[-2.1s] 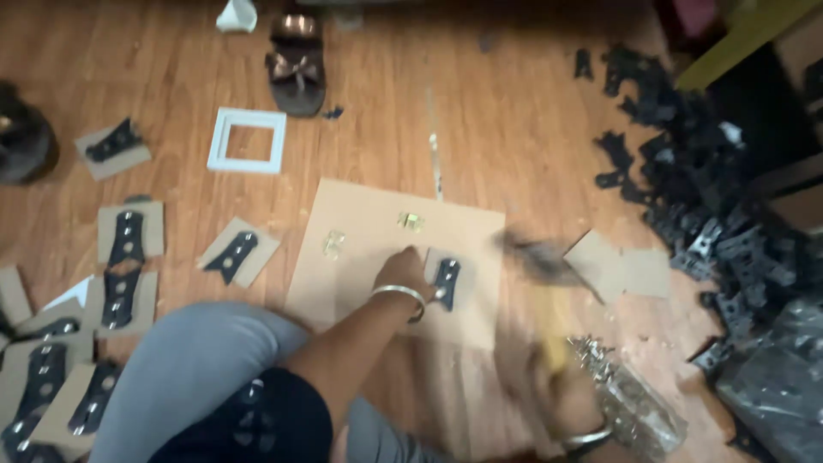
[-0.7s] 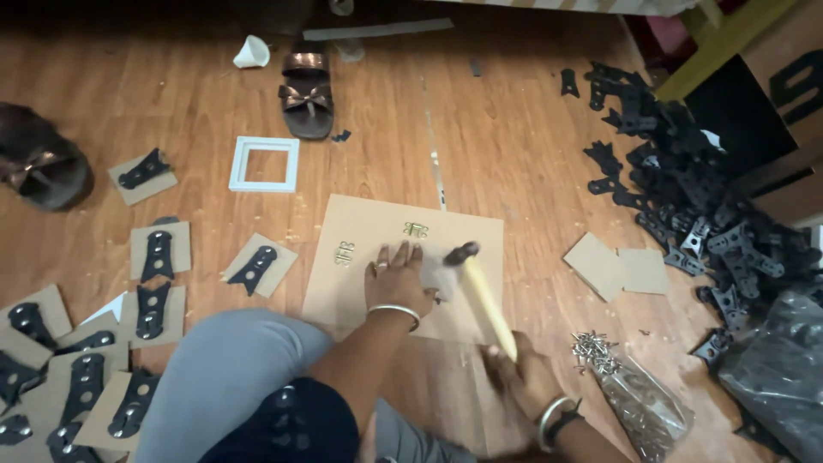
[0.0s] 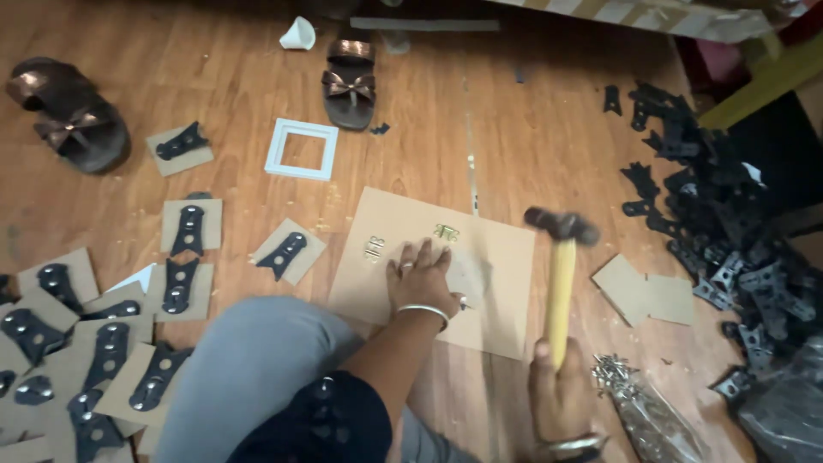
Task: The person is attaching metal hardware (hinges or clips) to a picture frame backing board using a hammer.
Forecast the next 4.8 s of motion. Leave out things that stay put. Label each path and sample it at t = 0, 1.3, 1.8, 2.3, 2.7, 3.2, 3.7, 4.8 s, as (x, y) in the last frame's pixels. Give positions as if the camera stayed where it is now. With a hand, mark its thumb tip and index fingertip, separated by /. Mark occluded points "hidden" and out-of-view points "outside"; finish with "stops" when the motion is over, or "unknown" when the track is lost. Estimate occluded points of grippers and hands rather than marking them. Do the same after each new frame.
wooden-handled hammer: (561, 289) (551, 328) stops
small backing board with riveted black stand: (468, 277) (432, 259) (194, 286) (184, 312) stops
small square backing board: (622, 287) (622, 287) (622, 287) (615, 272) (625, 285) (465, 288) (464, 278) (471, 300)
right hand: (533, 345)/(534, 355) (412, 279)/(451, 265) (352, 283)/(350, 260) (597, 279)/(619, 266) (603, 303)/(655, 268) (526, 300)/(549, 263) (680, 333)/(690, 331) (479, 328)/(489, 331)

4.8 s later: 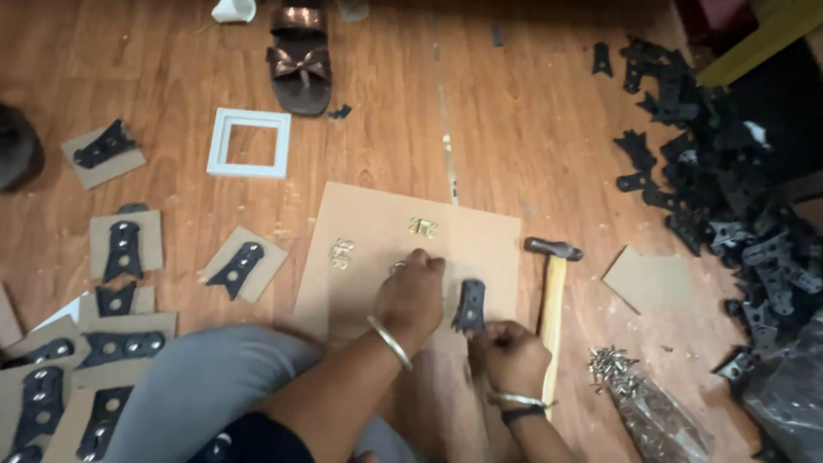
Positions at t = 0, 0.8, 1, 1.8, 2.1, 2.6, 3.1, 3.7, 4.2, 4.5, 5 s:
small silver rivet: hidden hidden hidden hidden hidden hidden hidden hidden (629, 341) (482, 291) (476, 288)
left hand: (432, 286)/(435, 272) (443, 293)/(429, 276) (440, 292)/(429, 278) (448, 292)/(429, 277) (452, 299)/(429, 280) (453, 300)/(429, 282) (457, 308)/(428, 275) (461, 312)/(434, 277) (458, 307)/(431, 275) (457, 305)/(432, 275) (447, 296)/(444, 277)
right hand: (476, 330)/(488, 331) (473, 311)/(477, 310) (469, 312)/(474, 312) (470, 313)/(473, 315) (473, 315)/(474, 313) (475, 314)/(473, 313) (494, 315)/(492, 310) (620, 373)/(624, 366) (609, 333)/(611, 333) (497, 290)/(494, 290) (481, 287)/(485, 285)

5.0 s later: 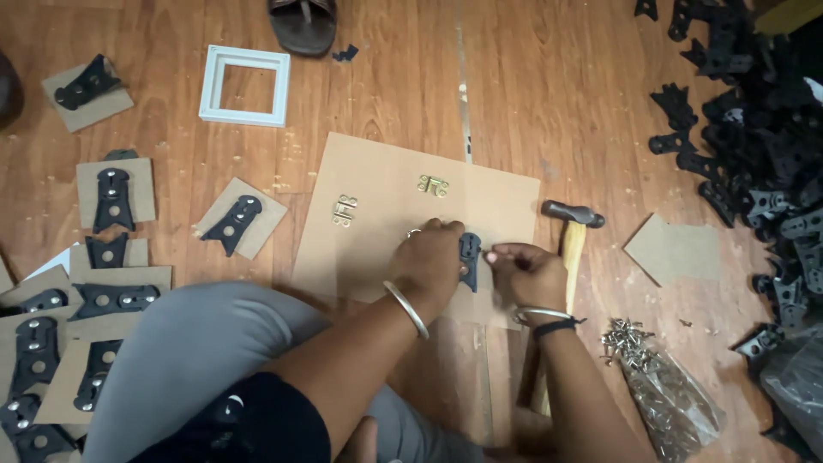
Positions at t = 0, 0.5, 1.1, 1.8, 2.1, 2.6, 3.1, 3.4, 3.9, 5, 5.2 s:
wooden-handled hammer: (567, 286) (567, 286) (567, 286) (567, 286) (567, 286) (567, 286) (567, 286) (567, 286) (587, 313) (532, 320) (622, 286)
small silver rivet: (486, 255) (481, 246) (474, 235) (473, 234) (472, 226) (465, 230) (463, 233) (467, 233) (482, 242) stops
left hand: (455, 262)/(453, 241) (451, 247)/(461, 235) (450, 249)/(462, 236) (448, 251)/(448, 238) (457, 258)/(448, 251) (447, 253)/(446, 249) (448, 259)/(446, 252) (449, 259)/(445, 253) (470, 274)/(449, 259) (458, 264)/(448, 258) (458, 264)/(448, 260)
right hand: (492, 254)/(496, 252) (493, 246)/(488, 244) (481, 237)/(480, 238) (481, 230)/(483, 241) (474, 221)/(484, 234) (466, 226)/(473, 232) (462, 229)/(472, 237) (471, 225)/(482, 238) (553, 315)/(558, 311) (518, 344)/(535, 339) (557, 328)/(585, 315)

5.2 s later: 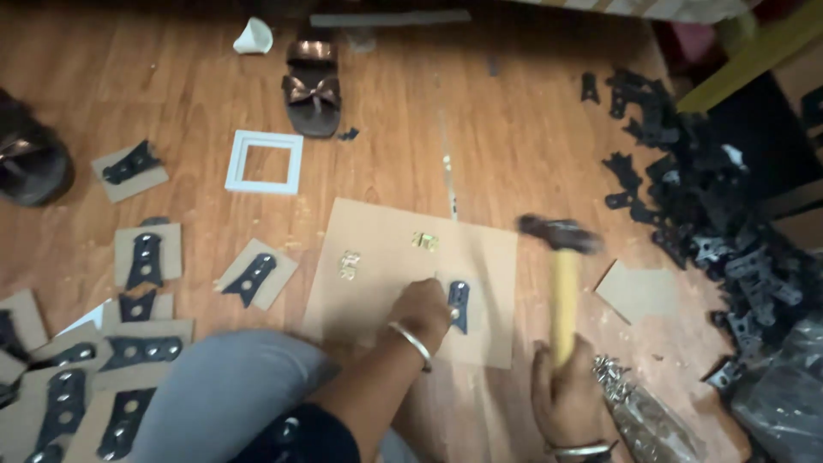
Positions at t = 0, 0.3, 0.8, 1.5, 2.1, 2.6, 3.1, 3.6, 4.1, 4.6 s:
wooden-handled hammer: (563, 302) (520, 308) (518, 319) (518, 319) (518, 319) (518, 319) (534, 337) (558, 333) (544, 340) (485, 342)
left hand: (442, 307)/(433, 305) (454, 312)/(436, 304) (458, 315)/(436, 307) (456, 313)/(437, 303) (446, 302)/(438, 299) (453, 317)/(436, 303) (444, 307)/(435, 300) stops
right hand: (533, 356)/(556, 343) (507, 348)/(518, 340) (601, 358)/(605, 355) (481, 294)/(475, 293) (465, 290)/(466, 291) (475, 289)/(480, 286) (526, 344)/(534, 346) (544, 371)/(555, 351) (551, 349)/(558, 344) (498, 368)/(511, 362)

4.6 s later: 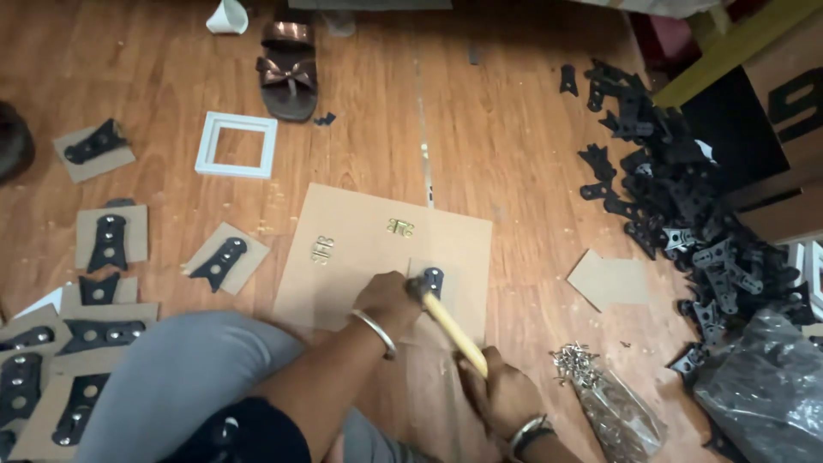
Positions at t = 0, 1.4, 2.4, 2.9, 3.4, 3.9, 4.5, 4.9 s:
wooden-handled hammer: (457, 334) (492, 301) (481, 320) (498, 288) (515, 295) (519, 353) stops
small square backing board: (432, 287) (447, 295) (435, 264) (440, 265) (393, 258) hidden hidden hidden
left hand: (426, 302)/(407, 300) (445, 319)/(430, 261) (438, 297)/(420, 240) (439, 295)/(419, 239) (408, 276)/(407, 237) (110, 333)/(90, 307) (291, 340)/(220, 285) (297, 338)/(244, 289)
right hand: (471, 362)/(484, 357) (475, 322)/(485, 335) (491, 348)/(509, 340) (500, 323)/(510, 332) (497, 330)/(509, 342) outside outside outside

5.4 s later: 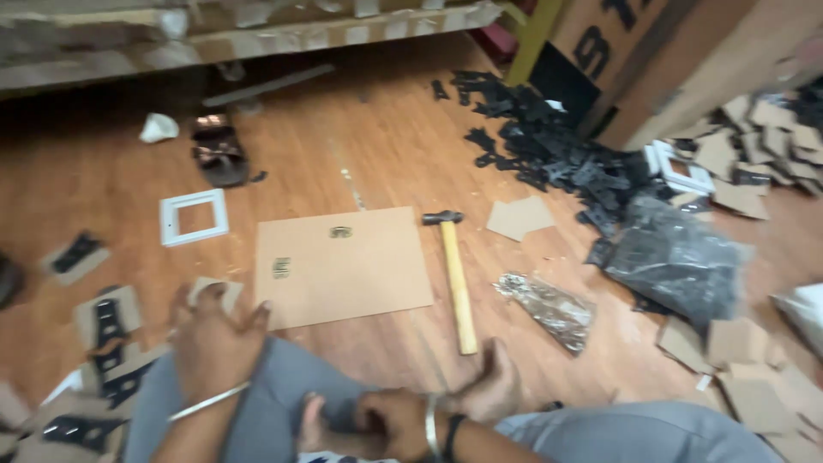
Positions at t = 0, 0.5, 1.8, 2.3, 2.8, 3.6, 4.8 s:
small square backing board: hidden hidden hidden hidden (412, 296) (363, 289) (356, 278)
right hand: (380, 462)/(377, 429) (373, 436)/(358, 431) (451, 410)/(450, 389) (536, 350)/(555, 334) (428, 323)/(420, 269) (502, 294)/(507, 291) (429, 284)/(425, 282)

